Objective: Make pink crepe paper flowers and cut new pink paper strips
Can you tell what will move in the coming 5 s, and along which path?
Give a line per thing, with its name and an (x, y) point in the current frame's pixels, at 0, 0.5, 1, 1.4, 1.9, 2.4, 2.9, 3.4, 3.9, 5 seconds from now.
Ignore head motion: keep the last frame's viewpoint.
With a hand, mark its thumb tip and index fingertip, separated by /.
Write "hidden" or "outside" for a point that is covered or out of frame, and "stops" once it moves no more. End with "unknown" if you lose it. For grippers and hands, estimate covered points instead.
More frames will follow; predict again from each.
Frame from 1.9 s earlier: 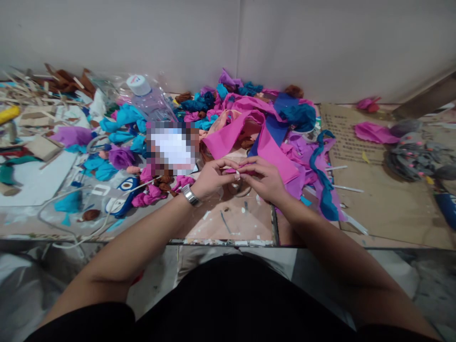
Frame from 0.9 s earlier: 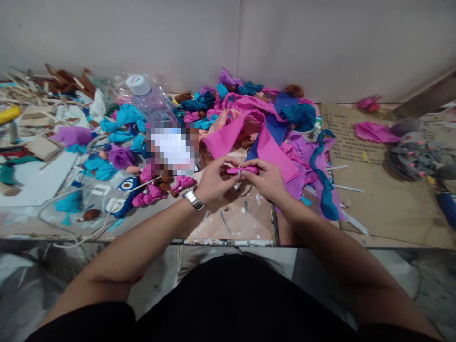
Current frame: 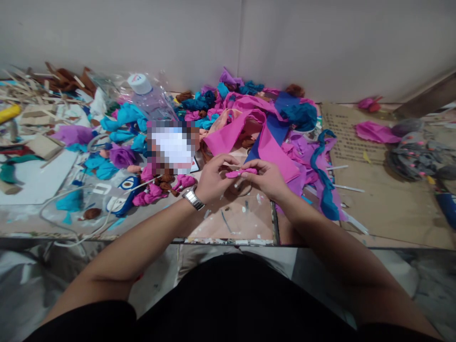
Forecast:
left hand: (240, 173)/(238, 165) (238, 163)/(236, 176) (235, 157)/(240, 178) (240, 169)/(237, 175) (241, 172)/(236, 176) (241, 170)/(237, 175) (243, 168)/(237, 172) (242, 169)/(237, 171) (243, 167)/(236, 170) (243, 172)/(237, 170)
right hand: (240, 175)/(241, 168) (242, 171)/(244, 169) (242, 173)/(243, 171) (238, 179)/(239, 176) (238, 181)/(237, 180) (237, 178)/(238, 175) (238, 176)/(240, 170) stops

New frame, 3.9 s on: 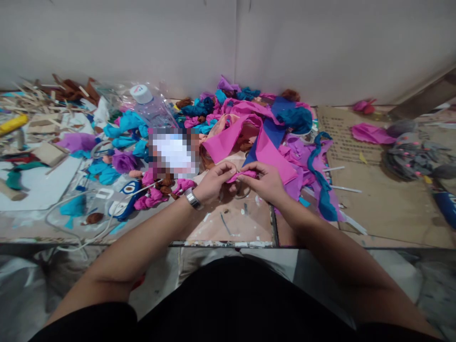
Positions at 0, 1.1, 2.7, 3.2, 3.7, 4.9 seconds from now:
long pink crepe paper sheet: (251, 133) (251, 133) (251, 133) (251, 133) (251, 142) (242, 186)
right hand: (237, 177)/(239, 171) (238, 175)/(239, 170) (183, 184)/(179, 187) (137, 182)/(133, 176) (216, 167)/(215, 163) (236, 200)/(226, 200)

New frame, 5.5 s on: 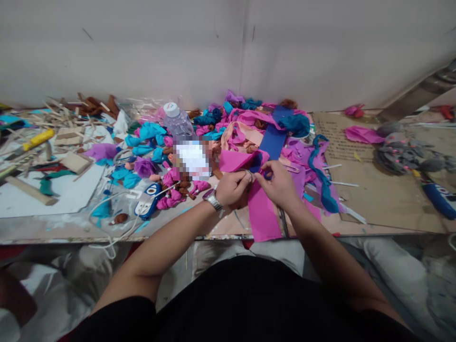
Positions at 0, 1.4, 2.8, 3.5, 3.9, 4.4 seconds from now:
long pink crepe paper sheet: (256, 188) (257, 182) (257, 178) (260, 179) stops
left hand: (251, 175)/(248, 186) (248, 175)/(250, 164) (251, 185)/(256, 178) (261, 188)/(249, 187) (253, 179)/(246, 185) (255, 178)/(247, 183)
right hand: (257, 174)/(261, 171) (262, 177)/(252, 164) (252, 169)/(258, 174) (252, 166)/(261, 172) (247, 174)/(255, 176) (253, 171)/(259, 171)

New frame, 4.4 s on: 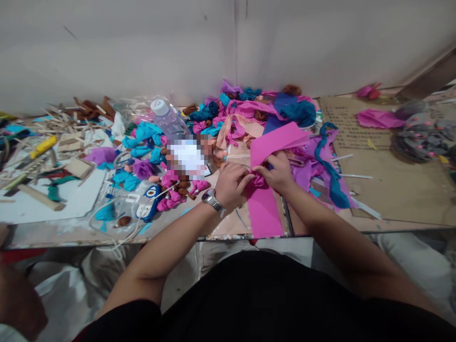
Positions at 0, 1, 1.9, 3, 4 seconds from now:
long pink crepe paper sheet: (261, 176) (259, 173) (251, 174) (248, 171) (253, 164)
left hand: (255, 175)/(248, 180) (246, 166)/(240, 175) (224, 152)/(222, 162) (242, 174)/(243, 152) (232, 169)/(232, 148)
right hand: (253, 168)/(260, 167) (263, 157)/(266, 162) (270, 151)/(271, 154) (254, 168)/(247, 157) (273, 158)/(268, 148)

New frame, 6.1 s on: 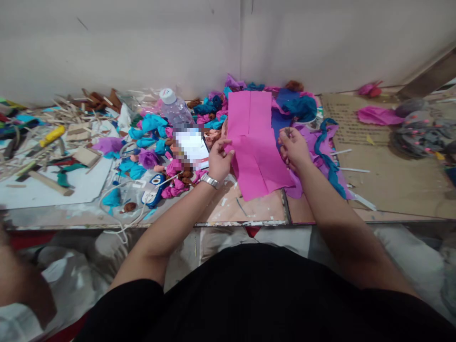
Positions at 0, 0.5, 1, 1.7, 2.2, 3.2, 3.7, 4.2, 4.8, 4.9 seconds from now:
long pink crepe paper sheet: (253, 144) (254, 146) (258, 141) (254, 142) (256, 141) (256, 142) (258, 139) (254, 135) (250, 131) (247, 129)
small pink-handled scissors: (287, 136) (281, 144) (292, 137) (292, 134) (294, 133) (297, 135) (298, 136) (293, 133) (268, 174) (263, 175)
left hand: (234, 152)/(230, 142) (239, 152)/(233, 140) (258, 162)/(251, 151) (239, 150)/(239, 150) (248, 159)/(239, 135) (243, 165)/(254, 151) (246, 163)/(253, 149) (244, 165)/(250, 144) (240, 160)/(243, 136) (239, 157)/(240, 133)
right hand: (282, 128)/(278, 130) (259, 153)/(265, 142) (271, 138)/(278, 134) (272, 138)/(278, 132) (275, 135)/(281, 132) (280, 134)/(288, 134) (286, 131)/(291, 132) (306, 118)/(289, 127) (268, 160)/(262, 170) (259, 162)/(258, 170)

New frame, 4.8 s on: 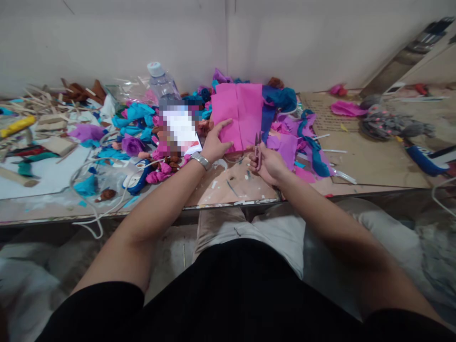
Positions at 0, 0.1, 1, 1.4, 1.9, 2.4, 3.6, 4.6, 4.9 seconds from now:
small pink-handled scissors: (257, 153) (252, 154) (243, 159) (241, 160) (243, 157) (243, 158) (244, 159) (243, 153) (243, 155)
left hand: (230, 145)/(232, 121) (229, 142)/(229, 119) (229, 132)/(218, 111) (231, 137)/(225, 113) (229, 140)/(226, 115) stops
right hand: (257, 138)/(251, 150) (248, 141)/(247, 151) (238, 153)/(238, 159) (237, 154)/(236, 159) (238, 151)/(237, 157) (238, 151)/(238, 157) (236, 151)/(239, 158) (238, 146)/(236, 152) (237, 147)/(237, 153)

